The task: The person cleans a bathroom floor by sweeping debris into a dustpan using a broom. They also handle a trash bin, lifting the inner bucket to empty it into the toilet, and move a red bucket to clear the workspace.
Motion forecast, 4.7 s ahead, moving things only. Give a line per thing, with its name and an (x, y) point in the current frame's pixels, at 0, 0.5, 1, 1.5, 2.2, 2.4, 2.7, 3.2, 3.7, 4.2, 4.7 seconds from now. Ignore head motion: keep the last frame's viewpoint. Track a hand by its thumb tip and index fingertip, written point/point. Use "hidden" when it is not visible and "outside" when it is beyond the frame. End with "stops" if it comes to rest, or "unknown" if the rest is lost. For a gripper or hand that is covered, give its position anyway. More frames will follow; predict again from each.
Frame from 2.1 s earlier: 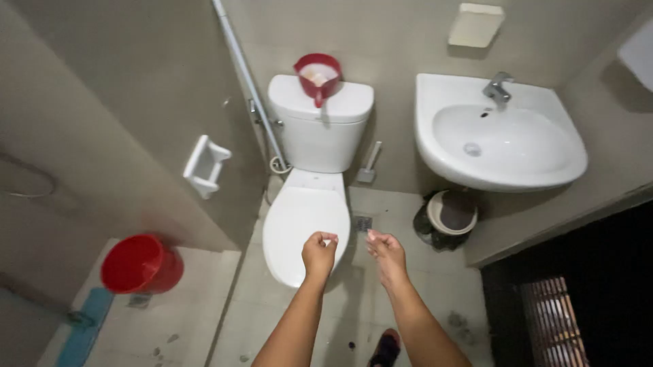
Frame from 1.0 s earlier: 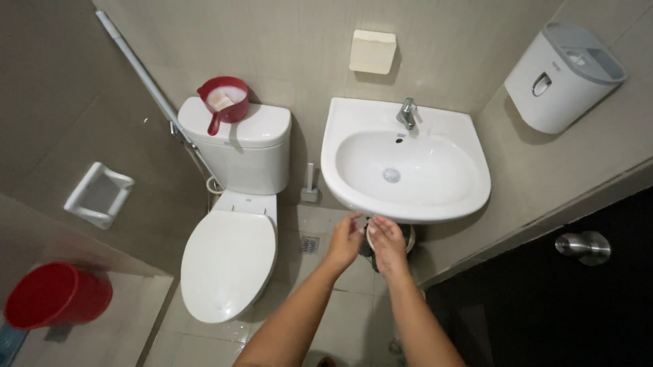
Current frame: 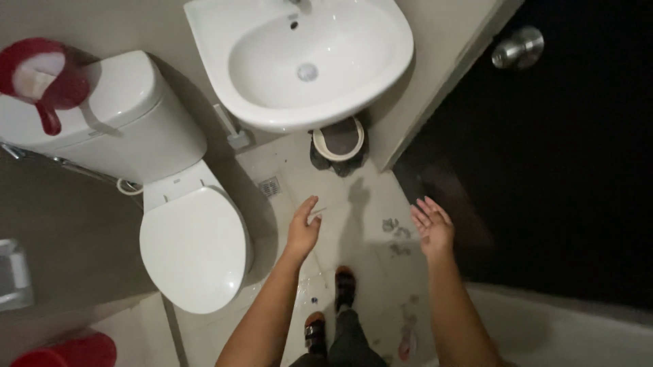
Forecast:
black door with silver knob: (556, 168) (556, 168) (556, 168) outside outside outside outside outside outside (645, 159) (564, 220)
left hand: (318, 218)/(315, 198) (341, 224)/(339, 203) (464, 122)/(463, 95) (491, 61)/(480, 48) (502, 44)/(495, 46) (488, 44)/(486, 57) (468, 48)/(470, 66) (425, 96)/(434, 93) (410, 117)/(416, 107) (400, 132)/(399, 122) (378, 180)/(382, 161)
right hand: (434, 206)/(427, 199) (448, 215)/(440, 205) (525, 72)/(502, 85) (490, 43)/(479, 48) (495, 64)/(487, 66) (487, 64)/(478, 66) (474, 59)/(465, 67) (434, 88)/(425, 101) (424, 103)/(419, 116) (402, 118)/(398, 136) (385, 158)/(385, 167)

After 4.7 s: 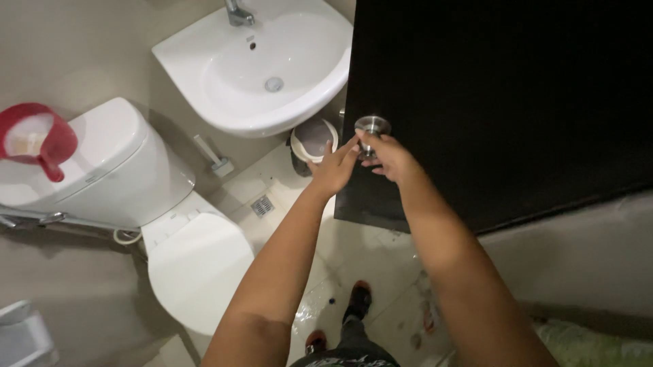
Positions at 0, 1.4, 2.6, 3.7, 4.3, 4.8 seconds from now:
black door with silver knob: (490, 112) (505, 197) (564, 318) (525, 287) stops
left hand: (358, 150)/(358, 136) (345, 226)/(350, 236) outside (346, 305)/(354, 295) (355, 250)/(361, 233) (366, 212)/(368, 201)
right hand: (359, 132)/(362, 143) (373, 258)/(401, 235) outside/(414, 351) (360, 302)/(362, 288) (374, 237)/(378, 219) (405, 212)/(406, 205)

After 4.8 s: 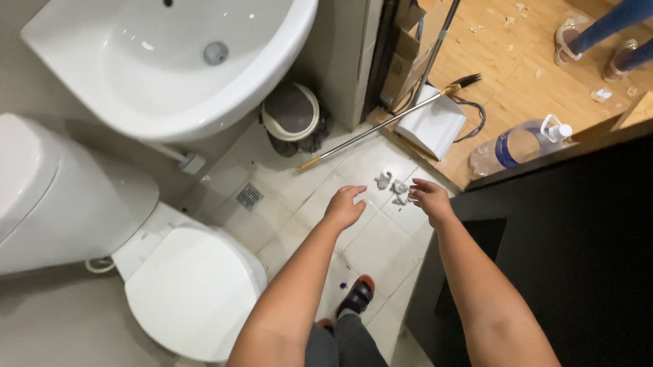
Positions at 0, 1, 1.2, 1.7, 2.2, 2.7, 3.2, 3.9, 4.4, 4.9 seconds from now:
broom with yellow grip and black bristles: (390, 121) (390, 121) (390, 121) (390, 121) (395, 126) (390, 121) (380, 136) (351, 171) (323, 210) (303, 256)
white dustpan with long metal handle: (431, 120) (431, 120) (431, 120) (431, 120) (434, 117) (428, 127) (414, 139) (377, 154) (340, 177) (318, 221)
left hand: (365, 202)/(365, 188) (386, 144)/(384, 133) (383, 143)/(382, 133) (379, 151)/(380, 145) (372, 156)/(367, 147) (384, 142)/(380, 136) (384, 159)/(376, 152) (364, 181)/(355, 185) (331, 213)/(332, 212) (315, 253)/(317, 251)
right hand: (412, 191)/(412, 180) (414, 124)/(418, 118) (408, 124)/(416, 117) (409, 110)/(421, 102) (413, 97)/(415, 99) (409, 108)/(411, 109) (400, 127)/(403, 126) (372, 151)/(372, 146) (350, 168)/(348, 167) (327, 206)/(327, 206)

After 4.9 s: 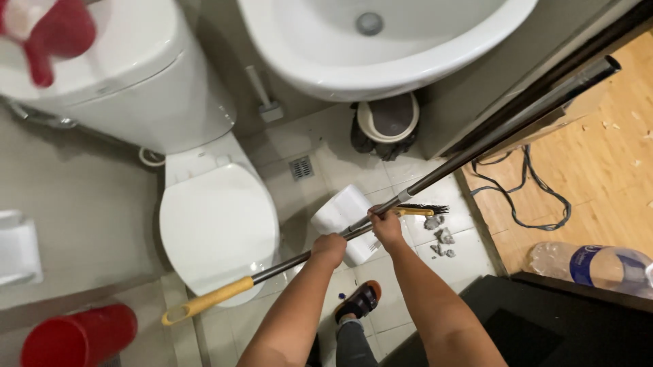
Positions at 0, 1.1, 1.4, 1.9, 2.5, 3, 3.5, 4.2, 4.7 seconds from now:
broom with yellow grip and black bristles: (321, 249) (246, 351) outside outside outside outside outside outside outside
white dustpan with long metal handle: (351, 222) (263, 321) (239, 352) outside outside outside outside outside outside
left hand: (332, 252)/(335, 250) (259, 340)/(263, 326) (235, 363)/(237, 326) outside/(173, 354) outside outside outside outside outside
right hand: (369, 213)/(368, 213) (289, 308)/(291, 300) (255, 333)/(261, 326) outside/(194, 359) outside/(120, 356) outside outside outside/(117, 357) outside/(88, 365)

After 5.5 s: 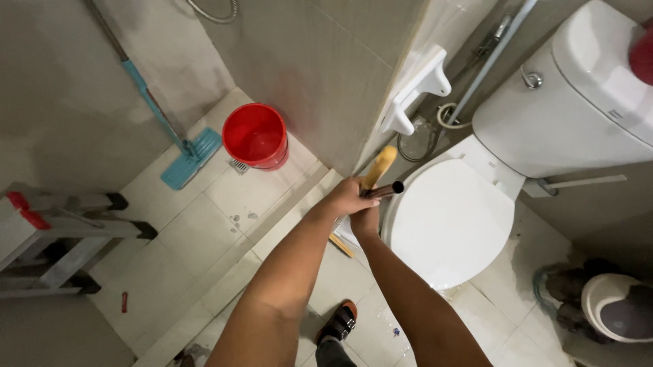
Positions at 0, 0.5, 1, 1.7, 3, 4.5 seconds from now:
broom with yellow grip and black bristles: (357, 196) (357, 195) (338, 202) (319, 216) (339, 203) (384, 172)
white dustpan with long metal handle: (352, 224) (358, 227) (357, 228) (347, 231) (356, 235) (359, 239)
left hand: (377, 203)/(372, 190) (375, 205)/(369, 187) (351, 195)/(349, 190) (321, 215)/(319, 196) (352, 190)/(347, 181) (397, 160)/(392, 121)
right hand: (352, 198)/(360, 185) (353, 200)/(353, 195) (372, 200)/(375, 193) (347, 187)/(356, 184) (367, 189)/(389, 166) (373, 172)/(379, 171)

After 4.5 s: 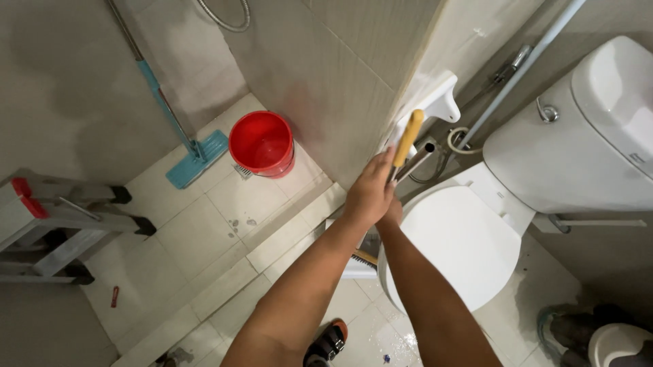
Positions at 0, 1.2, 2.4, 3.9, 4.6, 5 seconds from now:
broom with yellow grip and black bristles: (383, 192) (349, 179) stops
left hand: (393, 182)/(390, 143) (351, 150)/(356, 129) (340, 256)/(344, 246) outside outside outside
right hand: (373, 190)/(380, 189) (375, 183)/(389, 176) (365, 238)/(380, 235) outside outside outside

